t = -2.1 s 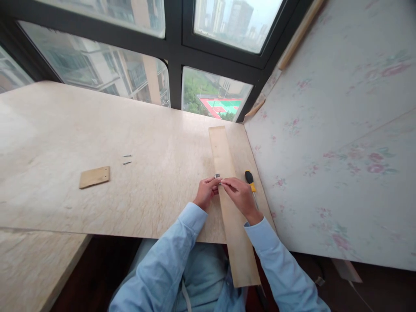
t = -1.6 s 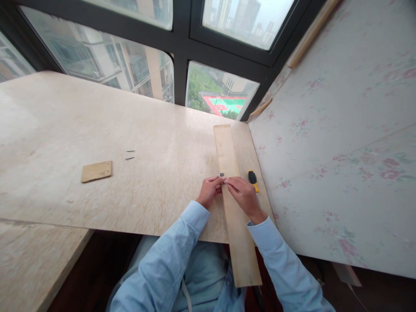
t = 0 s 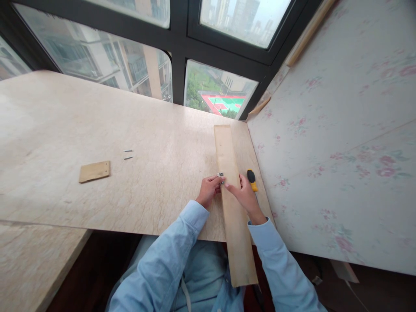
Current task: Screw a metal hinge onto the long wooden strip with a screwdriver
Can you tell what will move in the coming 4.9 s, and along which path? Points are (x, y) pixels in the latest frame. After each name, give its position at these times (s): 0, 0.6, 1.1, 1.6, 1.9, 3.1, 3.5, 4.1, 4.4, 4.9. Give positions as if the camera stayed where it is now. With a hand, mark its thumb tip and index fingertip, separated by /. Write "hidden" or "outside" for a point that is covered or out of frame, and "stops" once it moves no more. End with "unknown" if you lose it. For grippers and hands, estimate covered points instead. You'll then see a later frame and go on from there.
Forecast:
yellow and black screwdriver: (253, 183) (253, 183) (253, 183) (253, 184) (253, 182) (255, 177) (248, 183) (250, 180) (248, 171) (248, 173)
right hand: (227, 184)/(234, 174) (225, 182)/(234, 173) (226, 183)/(233, 175) (251, 184)/(254, 179) (250, 183)/(250, 185) (245, 183)/(248, 175) (239, 189)/(243, 180) (238, 182)/(240, 164) (234, 173)/(239, 171) (238, 177)/(251, 161)

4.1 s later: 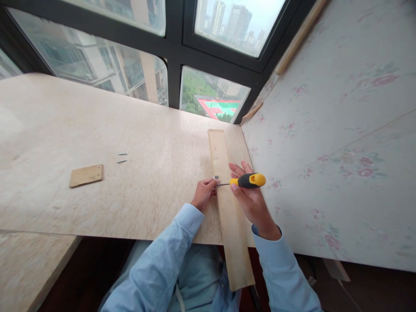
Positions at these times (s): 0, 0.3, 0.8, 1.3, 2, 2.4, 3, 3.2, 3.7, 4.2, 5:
yellow and black screwdriver: (242, 181) (240, 173) (241, 174) (243, 178) (245, 178) (246, 174) (247, 170) (249, 170) (249, 171) stops
small metal hinge: (216, 179) (216, 180) (217, 180) (217, 179) (219, 180) (221, 177) stops
left hand: (221, 181)/(221, 184) (221, 180)/(221, 183) (222, 181)/(222, 185) (222, 181)/(221, 185) (226, 182)/(223, 188) (227, 179)/(225, 183) stops
right hand: (231, 184)/(233, 166) (227, 175)/(232, 173) (231, 179)/(243, 164) (234, 182)/(249, 159) (238, 181)/(255, 163) (242, 178)/(251, 160) (242, 173)/(250, 159) (240, 171)/(257, 154) (239, 170)/(256, 153) (241, 171)/(259, 156) (242, 176)/(259, 156)

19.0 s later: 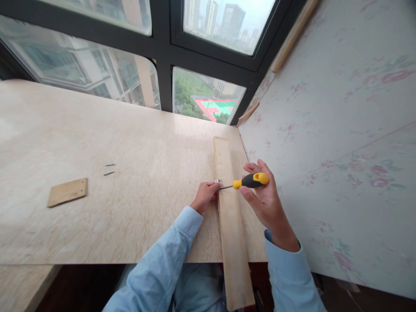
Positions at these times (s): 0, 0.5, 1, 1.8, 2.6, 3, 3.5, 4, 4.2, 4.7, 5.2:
right hand: (244, 187)/(258, 160) (239, 186)/(256, 163) (237, 186)/(251, 172) (247, 182)/(256, 170) (248, 188)/(258, 163) (242, 183)/(262, 174) (253, 182)/(261, 166) (243, 181)/(260, 174) (247, 184)/(258, 165) (241, 184)/(259, 172) (240, 185)/(258, 174)

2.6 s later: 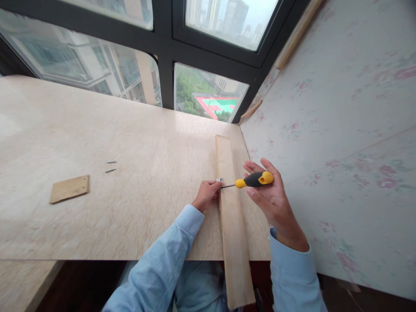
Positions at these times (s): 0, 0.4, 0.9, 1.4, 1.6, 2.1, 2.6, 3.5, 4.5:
yellow and black screwdriver: (249, 180) (251, 181) (252, 179) (252, 182) (250, 181) (250, 180) (249, 180) (268, 180) (247, 187)
right hand: (251, 187)/(261, 161) (245, 182)/(266, 173) (256, 181)/(264, 164) (246, 180)/(263, 173) (250, 183)/(261, 164) (244, 183)/(262, 170) (242, 184)/(261, 173) (267, 171)/(275, 167) (241, 181)/(245, 181)

